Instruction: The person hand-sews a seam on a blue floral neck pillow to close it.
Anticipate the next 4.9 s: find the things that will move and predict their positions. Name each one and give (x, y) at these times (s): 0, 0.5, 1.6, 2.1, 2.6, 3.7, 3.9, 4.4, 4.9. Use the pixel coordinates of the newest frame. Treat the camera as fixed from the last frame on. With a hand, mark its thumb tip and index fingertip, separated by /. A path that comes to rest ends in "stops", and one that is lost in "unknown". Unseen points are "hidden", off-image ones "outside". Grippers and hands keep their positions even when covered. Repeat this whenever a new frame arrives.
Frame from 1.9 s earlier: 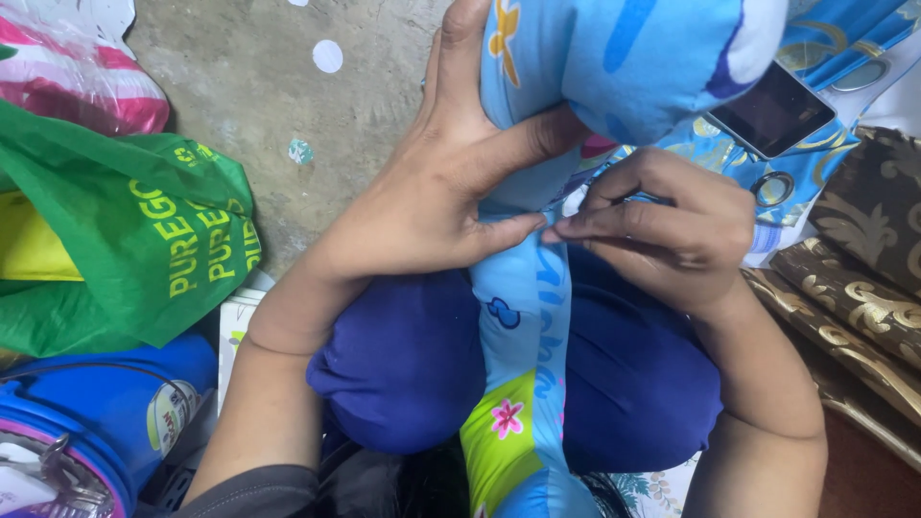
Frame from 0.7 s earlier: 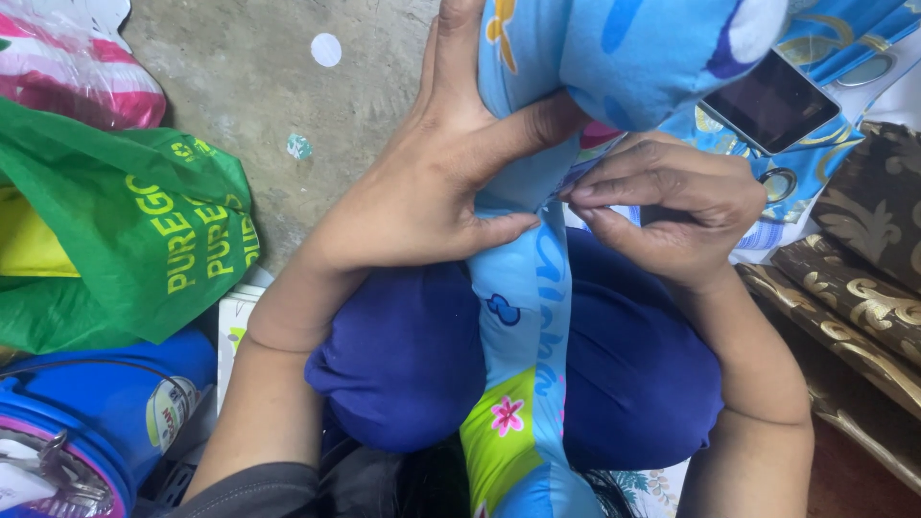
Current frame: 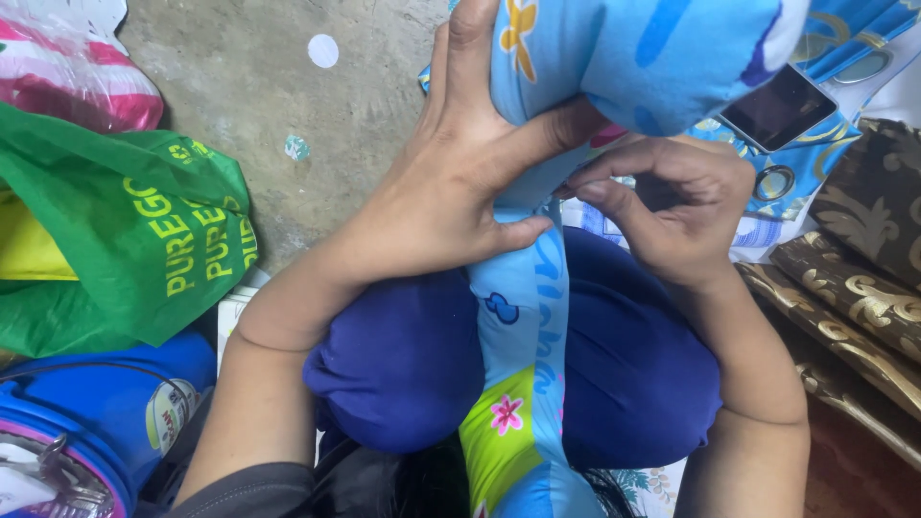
left hand: (546, 203)/(609, 109) (536, 203)/(609, 110) (538, 203)/(608, 109) (538, 199)/(609, 113) (535, 204)/(611, 150) (552, 180)/(614, 178) (558, 176)/(605, 171) (559, 177)/(603, 166) (555, 177)/(610, 151)
right hand: (580, 172)/(582, 183) (576, 165)/(579, 182) (584, 179)/(586, 190) (578, 162)/(580, 189) (582, 164)/(580, 183) (581, 167)/(578, 211) (580, 172)/(575, 210) (558, 177)/(569, 187) (545, 195)/(554, 184)

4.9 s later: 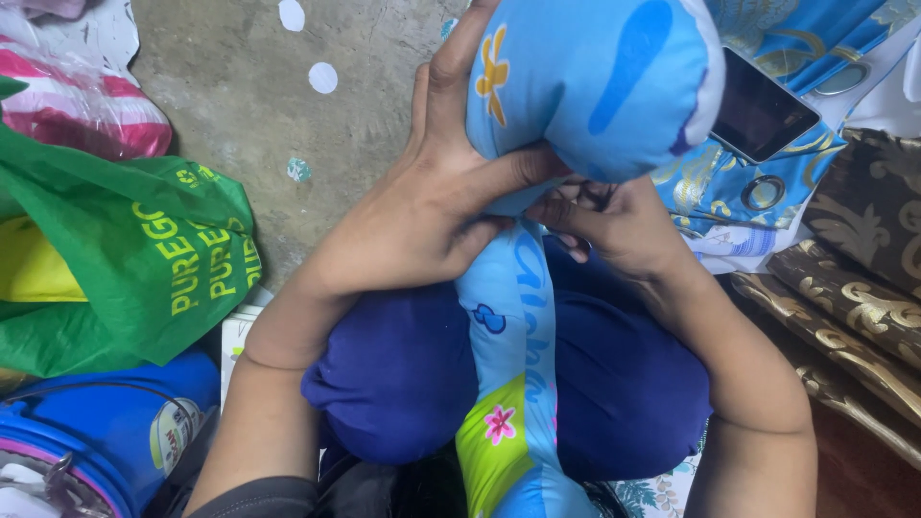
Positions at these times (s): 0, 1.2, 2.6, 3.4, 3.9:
left hand: (531, 193)/(580, 167) (526, 196)/(579, 93) (546, 184)/(565, 124) (528, 201)/(538, 171) (513, 216)/(538, 195)
right hand: (527, 209)/(536, 198) (508, 251)/(494, 203) (703, 293)/(720, 292) (662, 256)/(663, 256) (665, 288)/(669, 281)

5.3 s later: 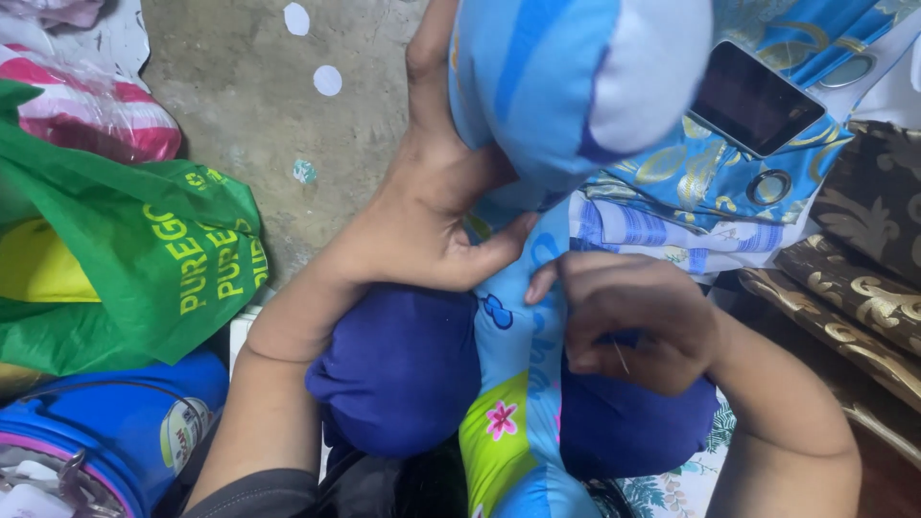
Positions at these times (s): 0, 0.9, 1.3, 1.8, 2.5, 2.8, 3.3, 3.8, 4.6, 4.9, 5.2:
blue floral neck pillow: (522, 213) (515, 203) (515, 200) (514, 204) (496, 215) (488, 216) (483, 218) (490, 216) (487, 213) stops
sewing needle with thread: (622, 358) hidden hidden hidden (553, 233) (526, 233) (545, 193) (548, 189) hidden hidden hidden
left hand: (540, 206)/(552, 176) (522, 183)/(544, 92) (546, 195)/(572, 114) (508, 192)/(559, 128) (541, 162)/(548, 56) (536, 154)/(539, 61) (538, 167)/(592, 61) (549, 164)/(611, 52) (572, 139)/(610, 50) (571, 112)/(615, 51) (567, 140)/(621, 74)
right hand: (570, 358)/(572, 359) (592, 331)/(611, 327) (673, 298)/(676, 298) (681, 190)/(717, 131) (586, 223)/(574, 232) (560, 220)/(554, 225) (558, 198)/(556, 205) (565, 183)/(563, 188) (555, 176)/(554, 187) (538, 186)/(552, 194) (555, 177)/(545, 182)

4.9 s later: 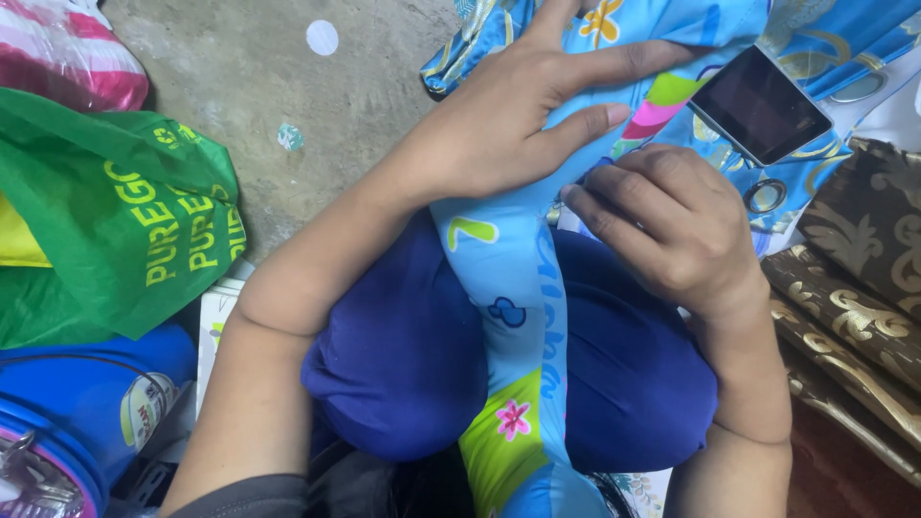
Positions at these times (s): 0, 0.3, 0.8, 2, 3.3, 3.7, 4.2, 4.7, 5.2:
left hand: (619, 113)/(680, 50) (611, 143)/(681, 77) (549, 224)/(670, 73) (552, 206)/(667, 44) (534, 182)/(671, 42) (534, 180)/(665, 43) (548, 190)/(651, 24) (548, 198)/(655, 19) (557, 199)/(653, 18)
right hand: (572, 189)/(586, 198) (591, 181)/(578, 184) (608, 170)/(578, 180) (606, 166)/(578, 180) (602, 171)/(584, 184) (602, 173)/(580, 182) (630, 178)/(583, 188) (635, 175)/(586, 184) (590, 194)/(581, 193)

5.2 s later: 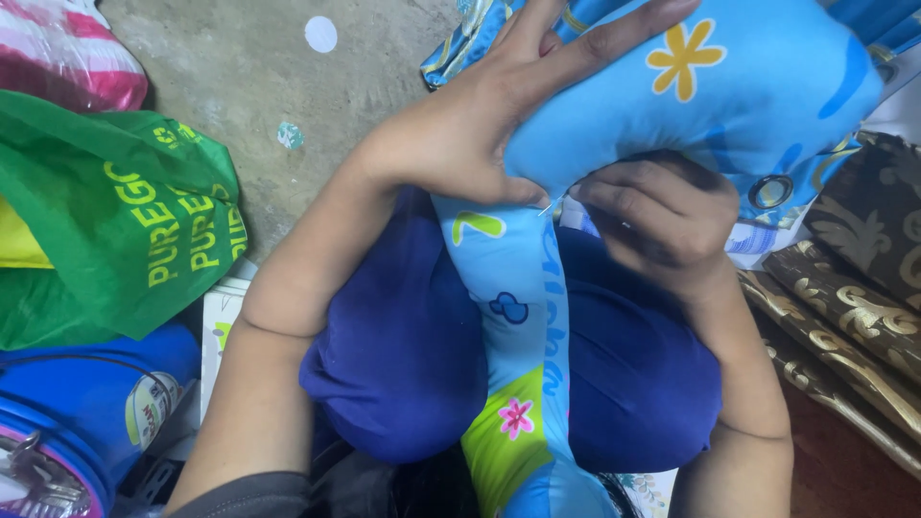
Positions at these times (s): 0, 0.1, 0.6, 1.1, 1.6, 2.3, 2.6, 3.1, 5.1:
blue floral neck pillow: (518, 211) (520, 211) (527, 213) (519, 209) (510, 232) (518, 218) (508, 220) (517, 231) (584, 264)
left hand: (555, 196)/(650, 9) (561, 189)/(657, 6) (584, 207)/(639, 3) (586, 134)/outside (563, 140)/(500, 29) (550, 126)/(493, 23) (533, 134)/(477, 31) (553, 138)/(496, 47) (788, 138)/(837, 52)
right hand: (588, 190)/(579, 190) (568, 204)/(572, 198) (556, 214)/(577, 224) (669, 244)/(674, 253) (706, 337)/(709, 339) (536, 254)/(548, 222) (569, 225)/(572, 216) (620, 261)/(620, 266) (582, 322)/(601, 323)

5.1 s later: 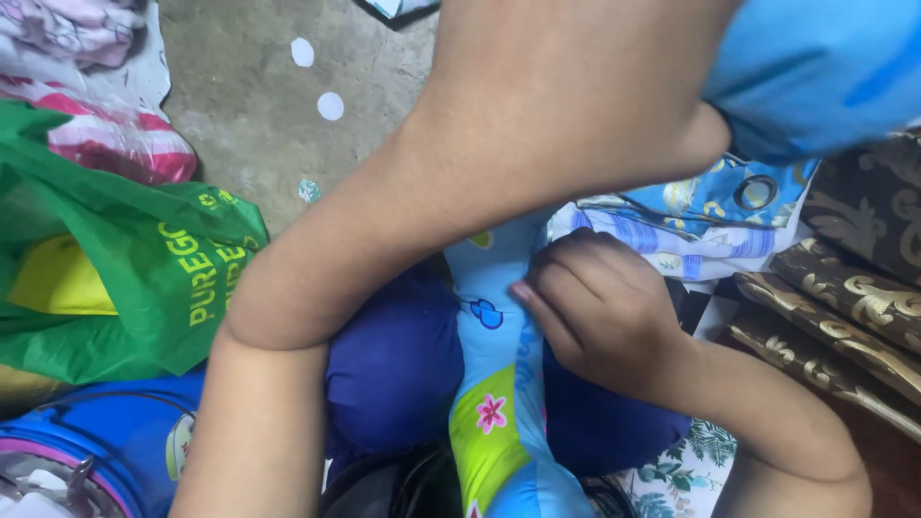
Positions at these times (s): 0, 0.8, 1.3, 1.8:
blue floral neck pillow: (504, 227) (483, 211) (471, 204) (459, 196)
left hand: (633, 103)/(639, 35) (552, 91)/outside unknown
right hand: (520, 285)/(541, 288) (564, 254)/(559, 278) (522, 265)/(526, 286) (570, 249)/(581, 279)

